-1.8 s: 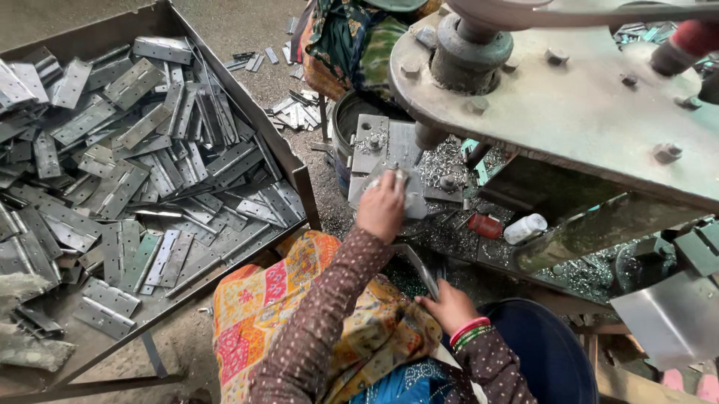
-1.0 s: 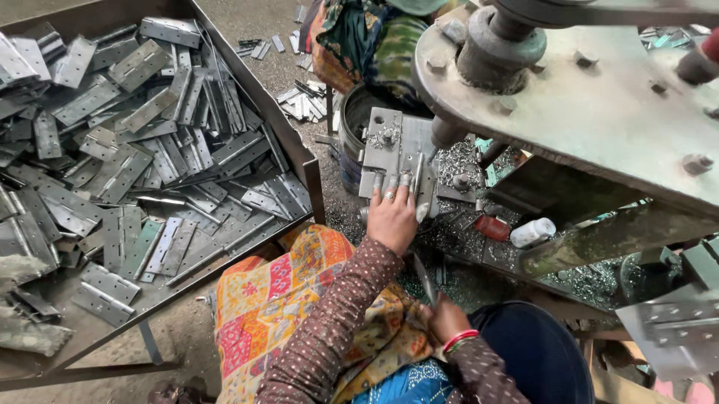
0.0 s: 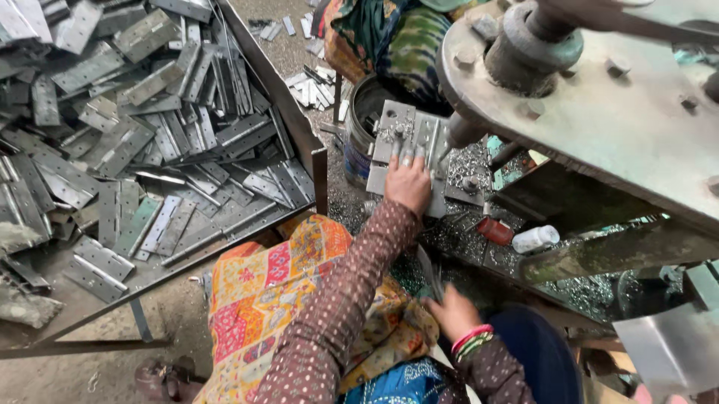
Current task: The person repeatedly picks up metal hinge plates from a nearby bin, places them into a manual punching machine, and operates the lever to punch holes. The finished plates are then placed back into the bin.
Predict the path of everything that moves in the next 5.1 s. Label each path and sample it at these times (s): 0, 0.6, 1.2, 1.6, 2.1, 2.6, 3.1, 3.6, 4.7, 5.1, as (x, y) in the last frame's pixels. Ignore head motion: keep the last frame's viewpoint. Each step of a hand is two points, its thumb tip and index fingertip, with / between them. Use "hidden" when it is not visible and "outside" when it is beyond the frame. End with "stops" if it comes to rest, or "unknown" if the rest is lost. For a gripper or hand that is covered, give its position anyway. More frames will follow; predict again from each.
metal press lever: (430, 275) (454, 288) (444, 283) (437, 280) (427, 275) (422, 277) (423, 275) (424, 269) (415, 283) (425, 273)
greenish steel hinge plate: (139, 226) (139, 226) (138, 222) (129, 222) (395, 200) (421, 177) (417, 176) (422, 158) (423, 135) (417, 178)
left hand: (425, 175)/(421, 170) (353, 189)/(352, 171) (122, 246)/(92, 239) (117, 229)/(108, 223) (396, 228)/(398, 209) (413, 206)/(414, 189) (409, 208)/(406, 195) (415, 185)/(412, 176) (418, 161)/(415, 154) (412, 212)/(412, 195)
right hand: (426, 300)/(441, 298) (441, 304)/(455, 302) unknown

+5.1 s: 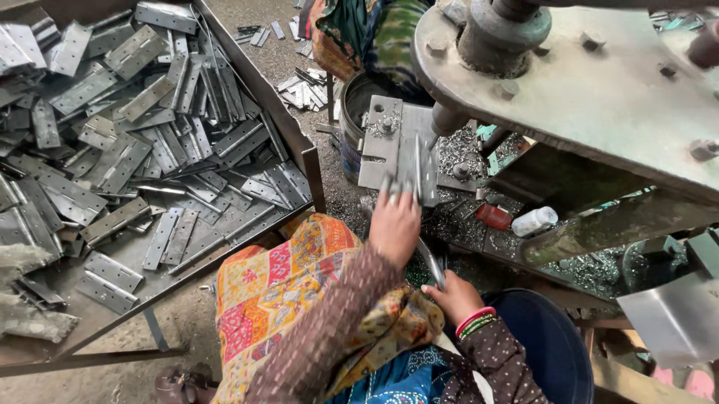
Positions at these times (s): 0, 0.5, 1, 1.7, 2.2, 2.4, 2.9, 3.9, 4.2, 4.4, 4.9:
metal press lever: (433, 266) (430, 270) (432, 270) (437, 267) (434, 271) (422, 277) (424, 282) (469, 274) (457, 278) (441, 270) (430, 272)
greenish steel hinge plate: (417, 171) (430, 176) (413, 187) (418, 152) (420, 142) (421, 139) (422, 131) (416, 135) stops
steel hinge plate: (162, 238) (162, 238) (162, 238) (162, 238) (162, 238) (162, 238) (162, 238) (145, 257) (139, 238) (206, 186) (420, 194)
left hand: (413, 204)/(412, 187) (424, 201)/(419, 198) (408, 210)/(400, 187) (416, 179)/(412, 167) (418, 174)/(417, 163) (418, 174)/(414, 168) (421, 164)/(419, 161) (145, 264)/(138, 257) (139, 257)/(118, 249) (192, 203)/(172, 194) (407, 223)/(403, 201)
right hand: (426, 288)/(445, 286) (422, 293)/(441, 294) (425, 292)/(444, 288) (437, 295)/(449, 290) (430, 295)/(446, 293) (417, 297)/(432, 296) (419, 300)/(431, 298) (455, 300)/(469, 302) (443, 299)/(458, 302) (433, 293)/(446, 293) (418, 291)/(438, 289)

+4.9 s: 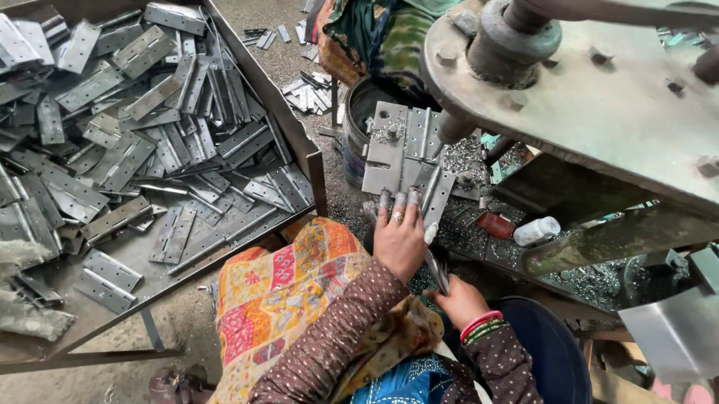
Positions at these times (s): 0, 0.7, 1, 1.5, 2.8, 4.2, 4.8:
metal press lever: (437, 273) (433, 275) (427, 281) (430, 280) (434, 268) (426, 282) (425, 281)
steel hinge plate: (431, 195) (423, 178) (423, 180) (425, 164) (425, 200) (425, 176) (424, 160)
left hand: (417, 223)/(413, 201) (416, 200)/(412, 187) (413, 204)/(410, 192) (418, 191)/(414, 187) (415, 228)/(416, 210) (420, 197)/(417, 185) (418, 186)/(417, 175)

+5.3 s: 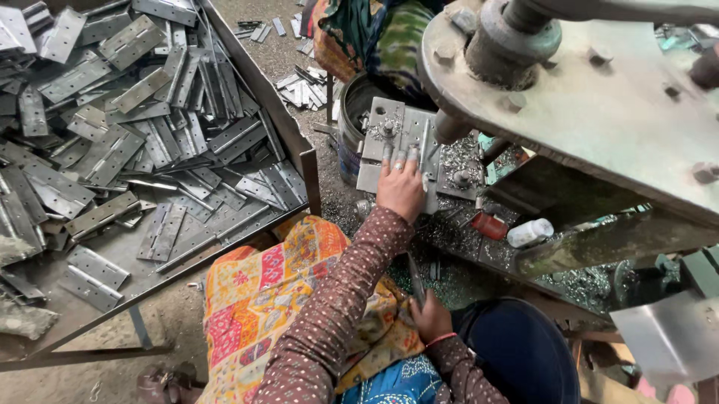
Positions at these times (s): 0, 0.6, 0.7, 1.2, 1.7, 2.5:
metal press lever: (417, 283) (430, 281) (440, 284) (451, 277) (445, 273) (432, 271)
steel hinge plate: (163, 232) (163, 232) (163, 232) (163, 233) (196, 213) (426, 179)
left hand: (419, 173)/(416, 164) (421, 177)/(419, 177) (391, 185)/(392, 171) (171, 235)/(159, 225) (191, 215)/(174, 197) (423, 202)/(417, 187)
right hand: (412, 295)/(425, 290) (422, 303)/(435, 298) (431, 305)/(442, 304) (436, 303)/(449, 308) (437, 297)/(449, 298) (425, 294)/(441, 292)

